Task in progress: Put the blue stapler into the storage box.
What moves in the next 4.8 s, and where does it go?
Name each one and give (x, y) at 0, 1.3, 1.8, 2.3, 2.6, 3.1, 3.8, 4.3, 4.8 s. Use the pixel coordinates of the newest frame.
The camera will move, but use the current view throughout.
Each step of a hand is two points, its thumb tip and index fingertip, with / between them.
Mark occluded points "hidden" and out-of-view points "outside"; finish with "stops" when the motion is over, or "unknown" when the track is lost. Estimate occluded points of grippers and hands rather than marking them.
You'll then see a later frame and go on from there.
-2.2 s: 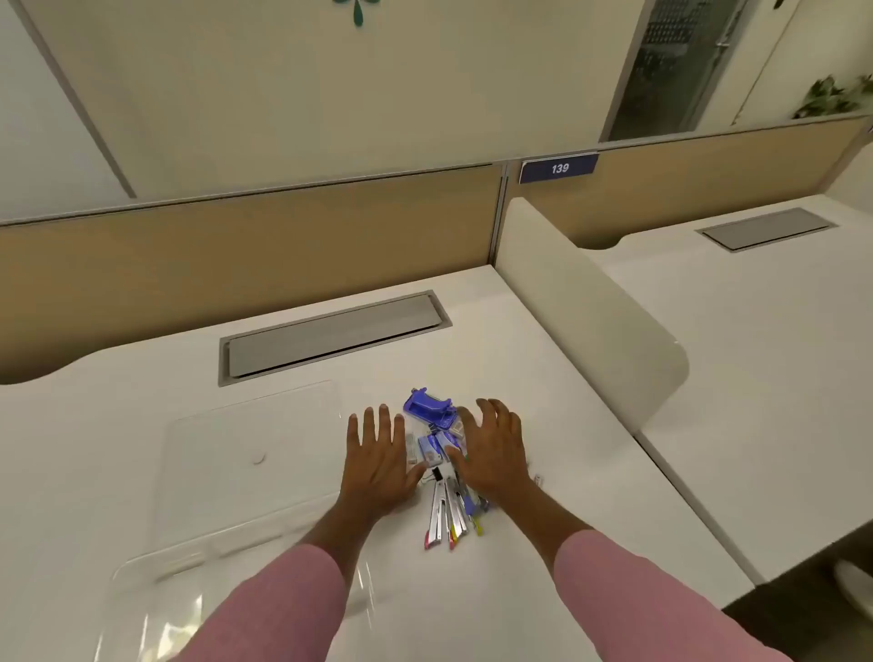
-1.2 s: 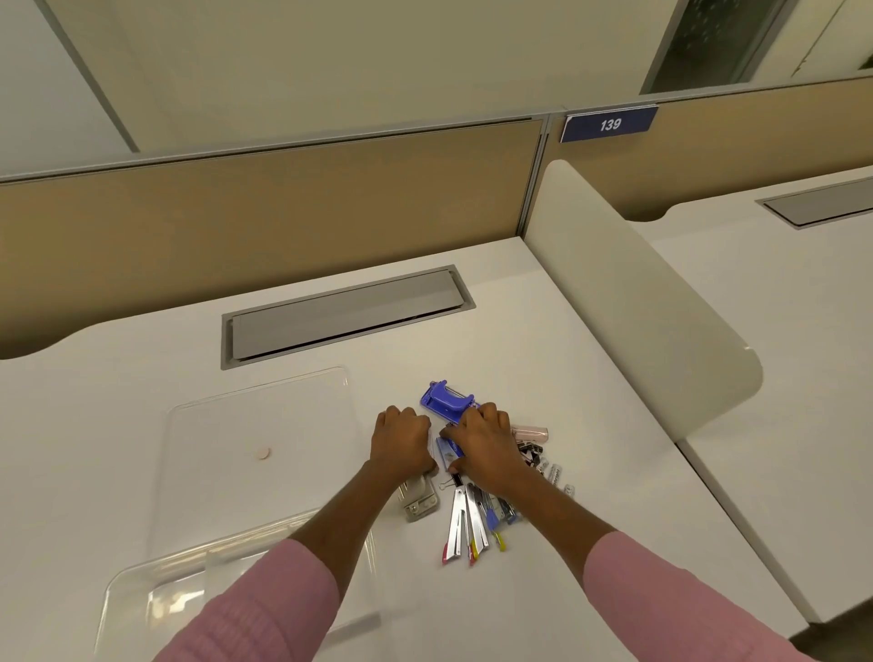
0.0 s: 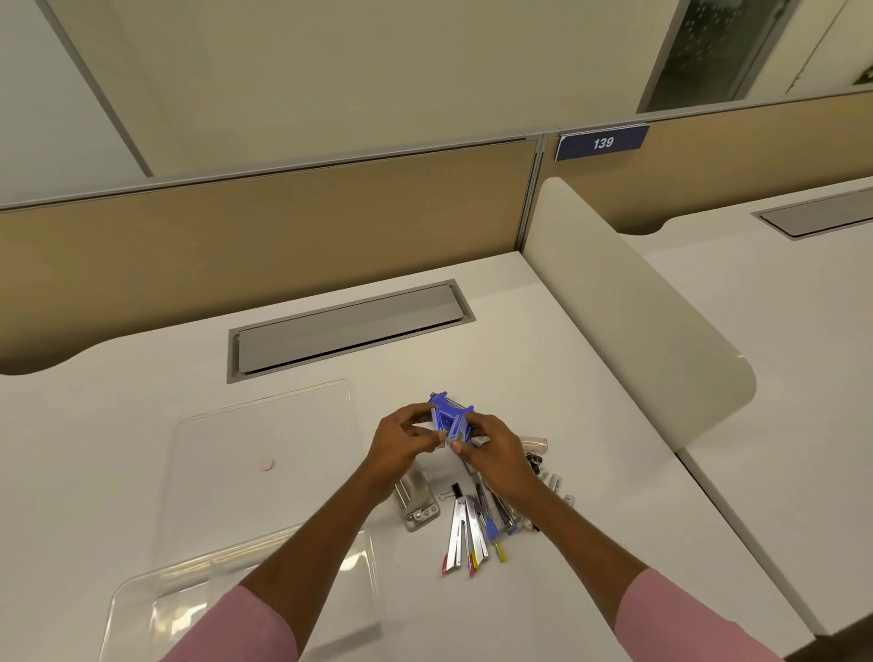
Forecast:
small blue staple boxes: (432, 452) (434, 436) (426, 436) (427, 437) (427, 436) (425, 437) (396, 446) (312, 495) (177, 594)
small blue staple boxes: hidden (469, 456) (469, 456) (469, 456) (466, 453) (456, 447) (440, 439) (361, 486) (199, 597)
left hand: (445, 433)/(442, 407) (446, 436)/(449, 422) (436, 437)/(439, 423) (436, 437)/(439, 425) (437, 436)/(440, 425) (434, 437)/(438, 426) (410, 447)/(412, 432) (317, 502)/(327, 490) (169, 604)/(190, 597)
right hand: (452, 442)/(458, 419) (493, 425)/(500, 413) (467, 438)/(488, 430) (475, 447)/(485, 431) (471, 463)/(466, 438) (455, 472)/(457, 449) (429, 459)/(441, 435) (346, 515)/(352, 485) (177, 644)/(178, 595)

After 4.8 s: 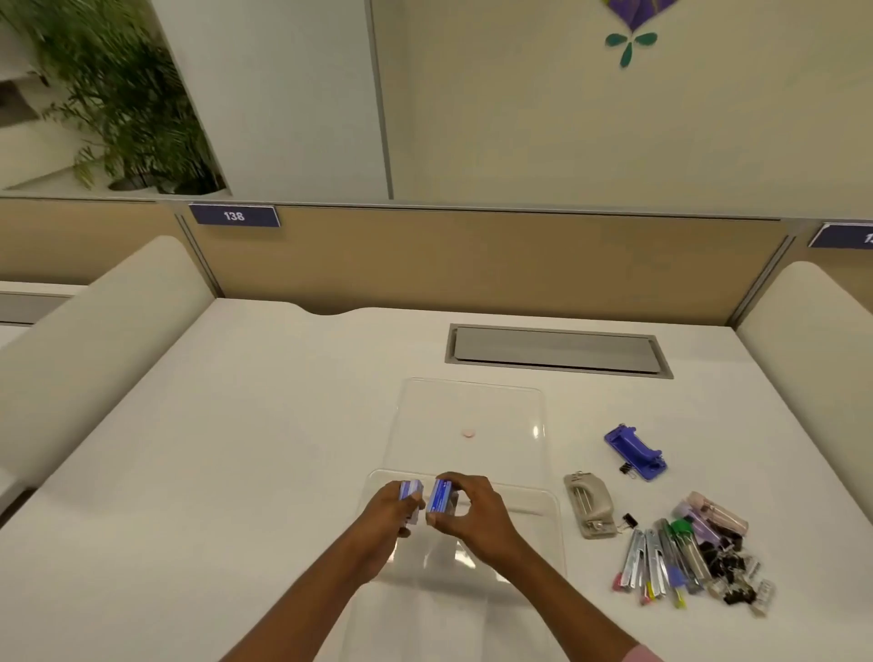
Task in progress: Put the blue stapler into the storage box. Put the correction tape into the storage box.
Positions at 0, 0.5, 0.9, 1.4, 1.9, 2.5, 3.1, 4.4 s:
small blue staple boxes: (411, 491) (392, 508) (388, 516) (383, 526) stops
small blue staple boxes: (441, 496) (409, 513) (408, 524) stops
clear tube with green cap: (689, 547) (689, 547) (689, 547) (689, 547) (689, 547) (689, 547) (689, 547) (622, 488)
left hand: (418, 491)/(426, 495) (394, 518)/(386, 505) (394, 504)/(394, 495) (472, 495)/(474, 491) (585, 506)/(585, 510) (638, 528)/(635, 518) (676, 518)/(670, 526) (652, 485)/(655, 502)
right hand: (426, 518)/(435, 484) (397, 529)/(406, 489) (402, 536)/(422, 478) (474, 517)/(487, 486) (595, 538)/(602, 526) (683, 556)/(689, 546) (692, 544)/(698, 556) (707, 513)/(710, 507)

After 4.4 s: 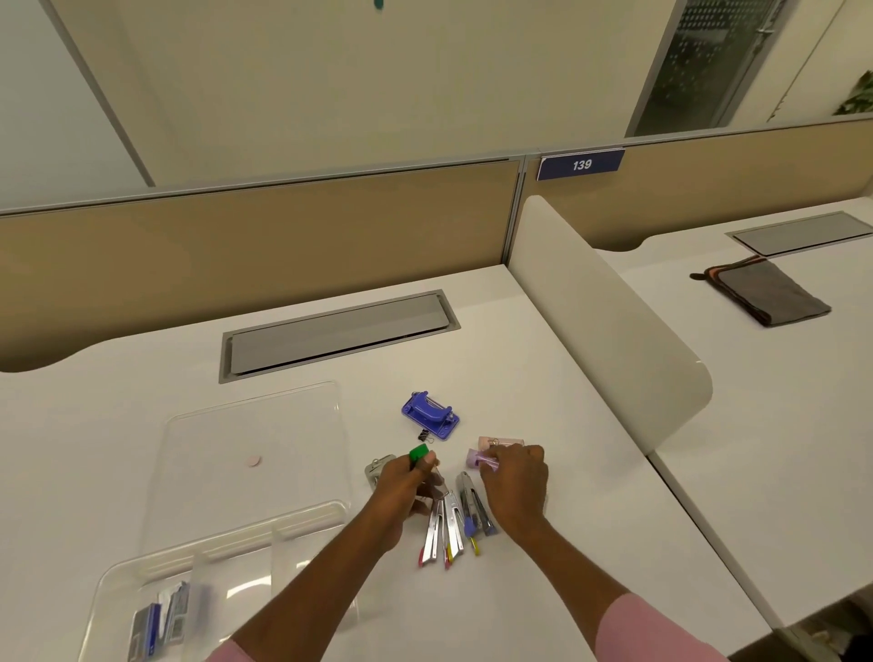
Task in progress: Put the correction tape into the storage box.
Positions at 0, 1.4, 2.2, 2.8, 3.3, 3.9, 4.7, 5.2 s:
clear tube with green cap: (417, 460) (411, 457) (395, 459) (350, 478) (218, 582) outside outside outside
lilac tube: (482, 460) (432, 457) (417, 468) (375, 486) (248, 590) outside outside outside
pale pink tube: (501, 444) (501, 444) (486, 439) (412, 463) (287, 562) outside outside outside
left hand: (431, 454)/(439, 467) (430, 445)/(435, 455) (414, 447)/(418, 459) (373, 463)/(382, 469) (250, 561)/(267, 567) outside outside outside/(178, 655)
right hand: (486, 457)/(491, 448) (426, 469)/(430, 451) (496, 450)/(496, 445) (408, 477)/(404, 465) (283, 588)/(296, 519) outside outside outside/(201, 652)

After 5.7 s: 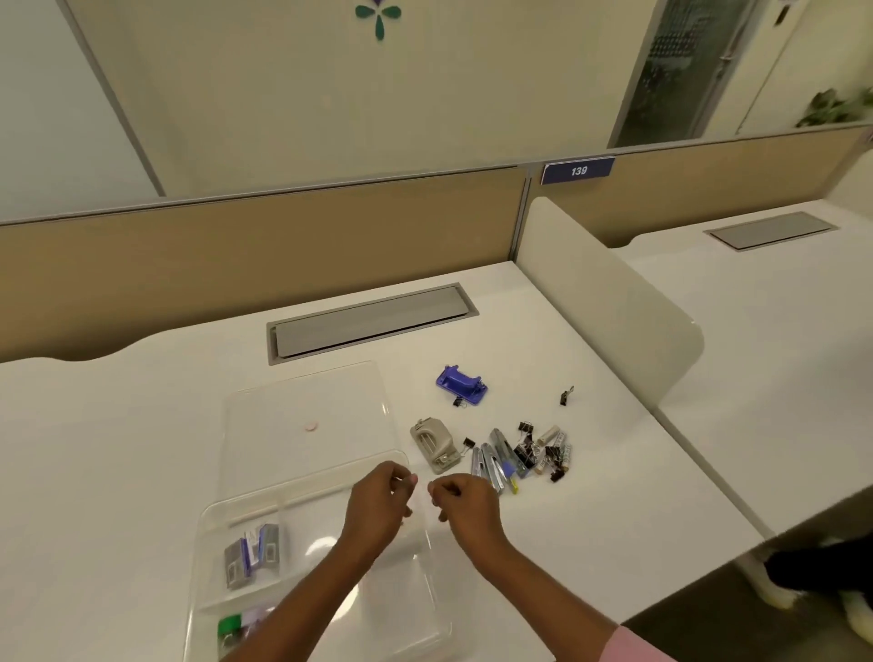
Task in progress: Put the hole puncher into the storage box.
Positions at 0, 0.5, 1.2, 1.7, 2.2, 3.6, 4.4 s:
silver stapler with pink end: (477, 461) (477, 461) (480, 459) (480, 461) (477, 451) (454, 445) (316, 502)
silver stapler with yellow end: (492, 468) (492, 468) (492, 468) (492, 468) (492, 468) (470, 460) (331, 513)
silver stapler with blue end: (503, 456) (503, 456) (507, 444) (504, 444) (514, 449) (501, 422) (357, 491)
left hand: (412, 476)/(411, 481) (488, 459)/(477, 454) (491, 464)/(476, 468) (479, 480)/(472, 469) (490, 461)/(476, 461) (481, 441)/(474, 447) (330, 497)/(331, 495)
right hand: (434, 490)/(431, 503) (511, 461)/(515, 472) (500, 452)/(517, 462) (508, 461)/(523, 463) (513, 456)/(529, 459) (486, 436)/(491, 432) (347, 501)/(347, 509)

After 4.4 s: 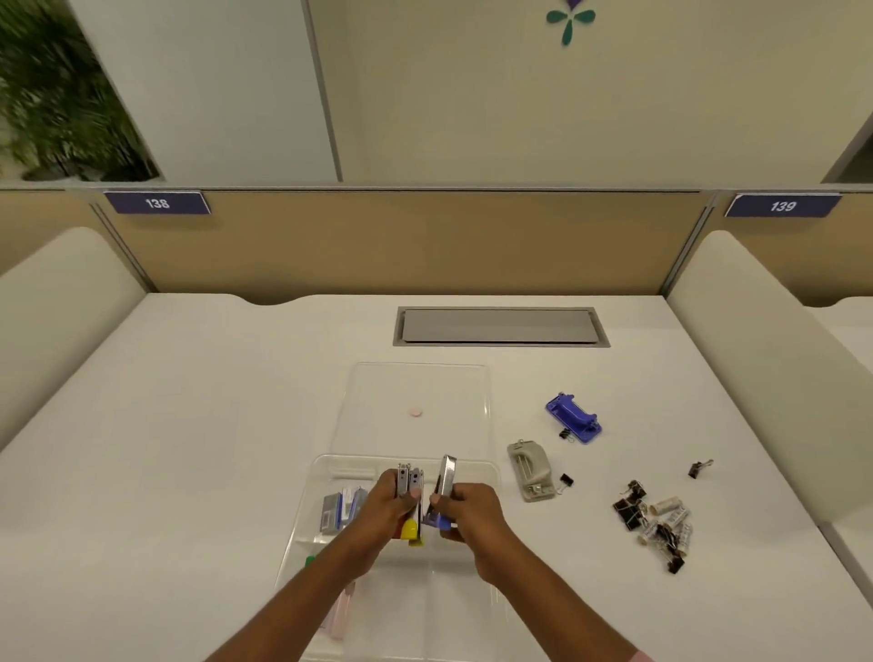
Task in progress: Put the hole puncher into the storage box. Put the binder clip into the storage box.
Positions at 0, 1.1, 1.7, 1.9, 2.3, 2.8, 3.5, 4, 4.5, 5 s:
silver stapler with pink end: (404, 486) (399, 494) (401, 506) stops
silver stapler with blue end: (443, 491) (411, 487) (422, 512) stops
small white batteries: (666, 506) (666, 506) (666, 506) (666, 506) (666, 506) (666, 506) (666, 506) (666, 506) (668, 506) (673, 485)
small white batteries: (683, 535) (683, 535) (683, 535) (683, 535) (683, 535) (683, 535) (683, 535) (683, 535) (690, 527) (698, 519)
left hand: (419, 488)/(419, 486) (398, 501)/(391, 498) (423, 469)/(411, 471) (454, 458)/(442, 461) (521, 457)/(515, 459) (575, 456)/(561, 458) (596, 443)/(583, 437) (676, 488)/(657, 475) (669, 503)/(653, 492) (671, 483)/(657, 478)
right hand: (433, 497)/(431, 506) (414, 503)/(407, 514) (452, 500)/(440, 491) (489, 499)/(475, 485) (550, 509)/(536, 495) (616, 518)/(607, 502) (665, 488)/(657, 475) (698, 518)/(703, 531) (677, 531)/(703, 550) (690, 535)/(712, 548)

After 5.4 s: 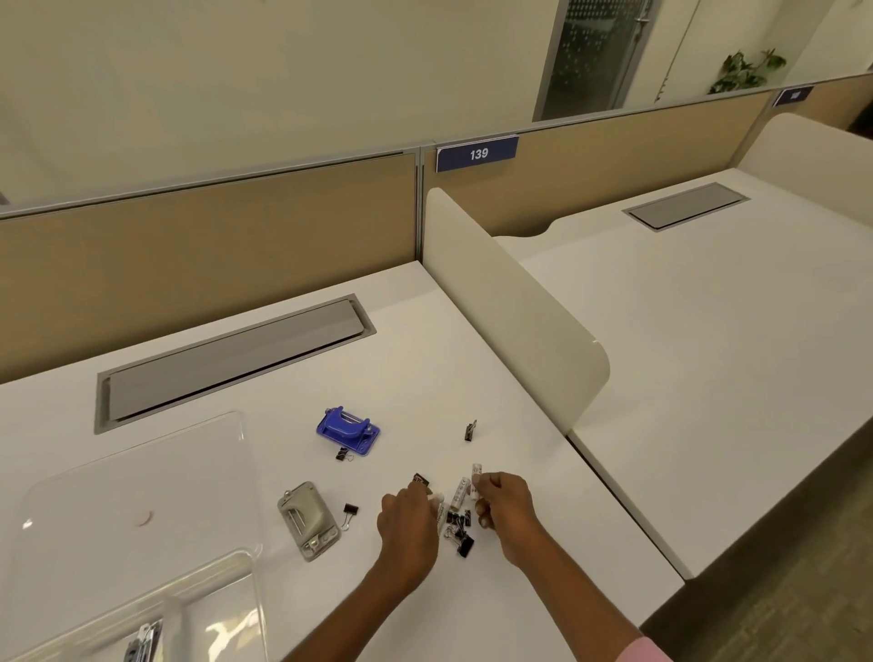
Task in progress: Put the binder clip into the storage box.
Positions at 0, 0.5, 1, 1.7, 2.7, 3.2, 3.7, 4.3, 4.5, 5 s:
small white batteries: (436, 505) (430, 508) (442, 511) (408, 517) outside outside outside outside outside hidden
small white batteries: (476, 479) (465, 492) (464, 488) (448, 485) outside outside outside outside outside hidden
left hand: (428, 497)/(429, 495) (435, 502)/(421, 530) (441, 520)/(429, 524) (415, 519)/(396, 542) outside outside outside outside outside (303, 534)/(274, 521)
right hand: (477, 482)/(475, 495) (471, 491)/(478, 498) (450, 488)/(474, 494) (445, 493)/(460, 491) outside outside outside outside outside (335, 529)/(332, 537)

